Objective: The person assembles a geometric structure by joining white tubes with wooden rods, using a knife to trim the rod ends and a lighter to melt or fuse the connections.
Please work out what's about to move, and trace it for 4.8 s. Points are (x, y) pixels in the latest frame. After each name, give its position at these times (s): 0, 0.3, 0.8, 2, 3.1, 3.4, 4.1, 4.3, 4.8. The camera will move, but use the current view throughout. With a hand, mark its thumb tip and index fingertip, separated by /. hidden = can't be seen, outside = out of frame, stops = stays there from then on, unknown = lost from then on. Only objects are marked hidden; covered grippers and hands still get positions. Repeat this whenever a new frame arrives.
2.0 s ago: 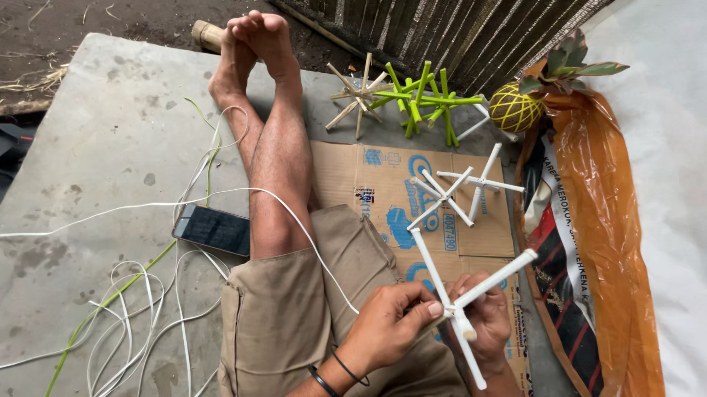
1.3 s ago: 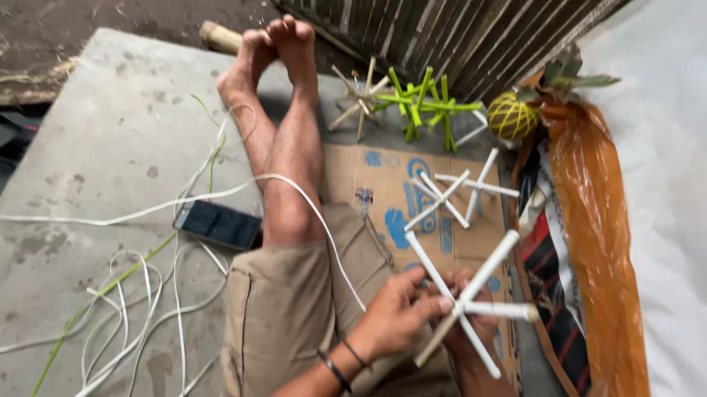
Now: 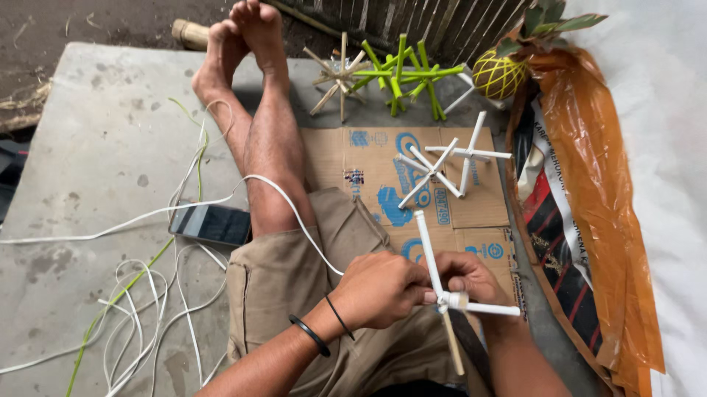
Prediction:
white-wrapped stick star with one bare wooden arm: (446, 301) (421, 280) (422, 260) (408, 258) (408, 303) (409, 306) (413, 340) (426, 343) (410, 328)
long white plastic cord: (245, 178) (239, 178) (237, 194) (233, 204) (191, 211) (196, 209) (185, 221) (184, 237) (181, 232)
left hand: (434, 296)/(431, 293) (403, 277)/(401, 278) (406, 269)/(399, 268) (400, 257)/(395, 243) (414, 295)/(405, 285) (409, 293)/(391, 292) (413, 335)/(399, 315) (428, 337)/(434, 279) (420, 318)/(425, 254)
right hand: (455, 287)/(437, 290) (470, 258)/(459, 253) (432, 281)/(444, 276) (430, 278)/(426, 274) (431, 320)/(423, 306) (430, 328)/(422, 313) (428, 347)/(430, 339) (433, 344)/(436, 336) (423, 336)/(425, 322)

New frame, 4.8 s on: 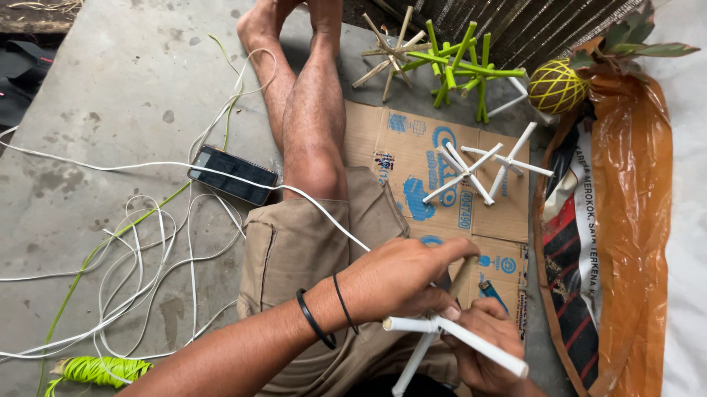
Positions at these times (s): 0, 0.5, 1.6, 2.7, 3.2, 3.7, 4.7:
white-wrapped stick star with one bare wooden arm: (439, 322) (430, 283) (462, 254) (463, 265) (470, 295) (482, 290) (483, 291)
long white plastic cord: (226, 175) (222, 168) (238, 178) (247, 170) (250, 182) (253, 185) (250, 190)
left hand: (459, 316)/(476, 253) (440, 266)/(428, 219) (463, 241)/(448, 192) (447, 258)/(444, 251) (462, 273)/(456, 268) (449, 275)/(452, 277) (457, 293)/(470, 280)
right hand: (446, 331)/(450, 319) (412, 308)/(437, 268) (453, 273)/(460, 266) (466, 282)/(472, 272) (475, 314)/(477, 304) (484, 312)/(485, 301) (485, 311)/(486, 302)

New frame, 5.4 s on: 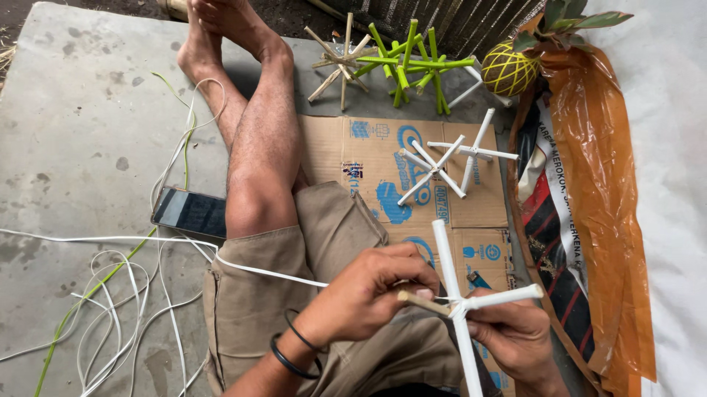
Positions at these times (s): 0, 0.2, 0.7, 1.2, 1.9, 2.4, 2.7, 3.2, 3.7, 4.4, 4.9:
white-wrapped stick star with one bare wooden arm: (458, 307) (460, 316) (473, 317) (475, 300) (470, 298) (461, 287) (448, 286) (440, 279) (436, 273) (428, 265) (435, 264)
long white plastic cord: (204, 244) (203, 243) (206, 242) (195, 254) (192, 256) (192, 255) (192, 256) (192, 245) (201, 234) (197, 213) (195, 225)
left hand: (426, 296)/(434, 290) (435, 308)/(441, 302) (441, 312)/(453, 304) (436, 301)/(439, 302) (434, 300)/(439, 298) (433, 298)/(437, 296) (425, 291)/(429, 291) (416, 282)/(420, 279) (410, 262)/(418, 263) (402, 246)/(405, 241) (405, 246)/(415, 240)
right hand: (464, 329)/(464, 314) (467, 334)/(465, 321) (480, 335)/(472, 327) (472, 314)/(470, 307) (468, 309)/(470, 297) (460, 298)/(466, 284) (453, 289)/(453, 281) (445, 290)/(435, 290) (468, 287)/(436, 279) (458, 284)/(427, 283) (463, 281)/(448, 279)

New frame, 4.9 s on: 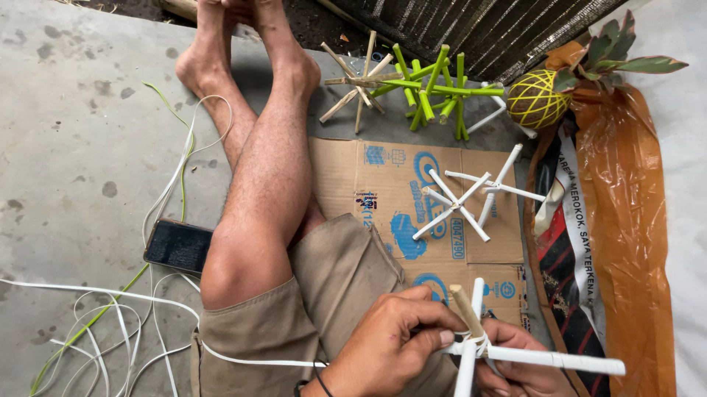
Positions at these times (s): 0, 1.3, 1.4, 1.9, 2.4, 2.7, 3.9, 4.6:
white-wrapped stick star with one bare wooden arm: (474, 346) (445, 288) (444, 289) (454, 284) (442, 283) (458, 303) (479, 327) (471, 305)
long white plastic cord: (190, 310) (182, 316) (183, 317) (174, 332) (180, 331) (178, 339) (192, 322) (193, 328)
left hand: (448, 338)/(460, 330) (429, 306)/(432, 296) (431, 307)/(433, 299) (435, 298)/(436, 292) (430, 271)/(426, 286) (446, 291)/(438, 300) (458, 332)/(461, 328) (452, 315)/(452, 314)
right hand: (499, 358)/(480, 350) (454, 315)/(455, 294) (456, 314)/(457, 295) (460, 309)/(464, 292) (457, 312)/(456, 296) (475, 326)/(454, 326) (507, 340)/(491, 334) (485, 331)/(484, 312)

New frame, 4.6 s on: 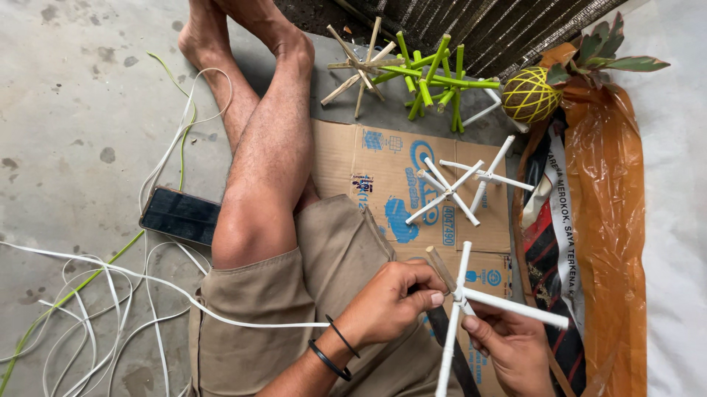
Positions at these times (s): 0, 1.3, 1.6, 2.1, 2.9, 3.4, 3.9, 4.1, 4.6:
white-wrapped stick star with one bare wooden arm: (458, 294) (463, 324) (465, 340) (473, 333) (462, 314) (465, 321) (456, 321) (454, 320) (449, 318)
long white plastic cord: (186, 293) (178, 301) (178, 301) (184, 311) (182, 311) (180, 307) (182, 308) (182, 312) (181, 314)
left hand: (441, 299)/(441, 299) (454, 306)/(453, 312) (453, 324)/(452, 326) (451, 336)/(455, 333) (443, 323)/(442, 316) (441, 320)/(446, 313) (438, 314)/(438, 309) stops
right hand: (469, 322)/(469, 304) (485, 333)/(463, 344) (489, 348)/(459, 338) (495, 353)/(472, 353) (462, 339)/(453, 325) (475, 333)/(454, 327) (461, 330)/(448, 321) (463, 330)/(453, 321) (462, 338)/(448, 330)

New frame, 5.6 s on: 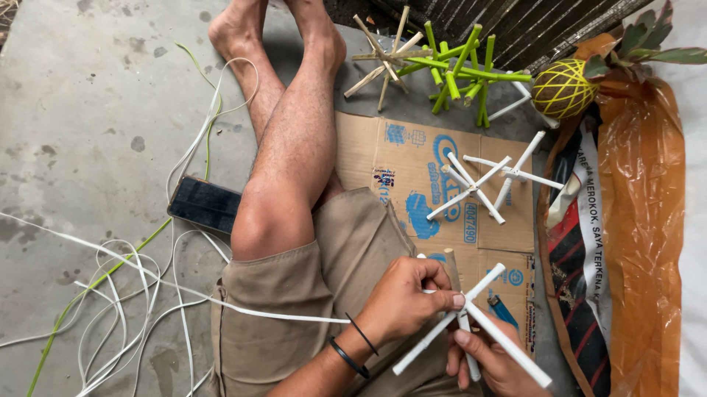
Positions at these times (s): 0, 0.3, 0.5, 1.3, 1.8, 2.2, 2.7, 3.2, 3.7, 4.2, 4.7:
white-wrapped stick star with one bare wooden arm: (463, 304) (477, 303) (475, 305) (467, 310) (453, 310) (444, 321) (445, 328) (442, 328) (448, 301) (455, 303) (456, 300)
left hand: (459, 300)/(446, 298) (464, 294)/(453, 294) (455, 289)/(454, 293) (448, 294)/(447, 293) (449, 294)/(439, 289) (445, 304)/(438, 296) (447, 309)/(440, 296) (440, 312)/(434, 302) (440, 285)/(437, 281) (438, 287)/(435, 287) (437, 298)/(439, 299)
right hand: (459, 334)/(449, 321) (492, 332)/(471, 336) (491, 327)/(477, 336) (488, 327)/(469, 315) (463, 329)/(474, 285) (445, 349)/(450, 294) (439, 355)/(452, 306) (438, 355)/(446, 305) (469, 314)/(441, 299) (475, 318)/(460, 330) (478, 320)/(459, 325)

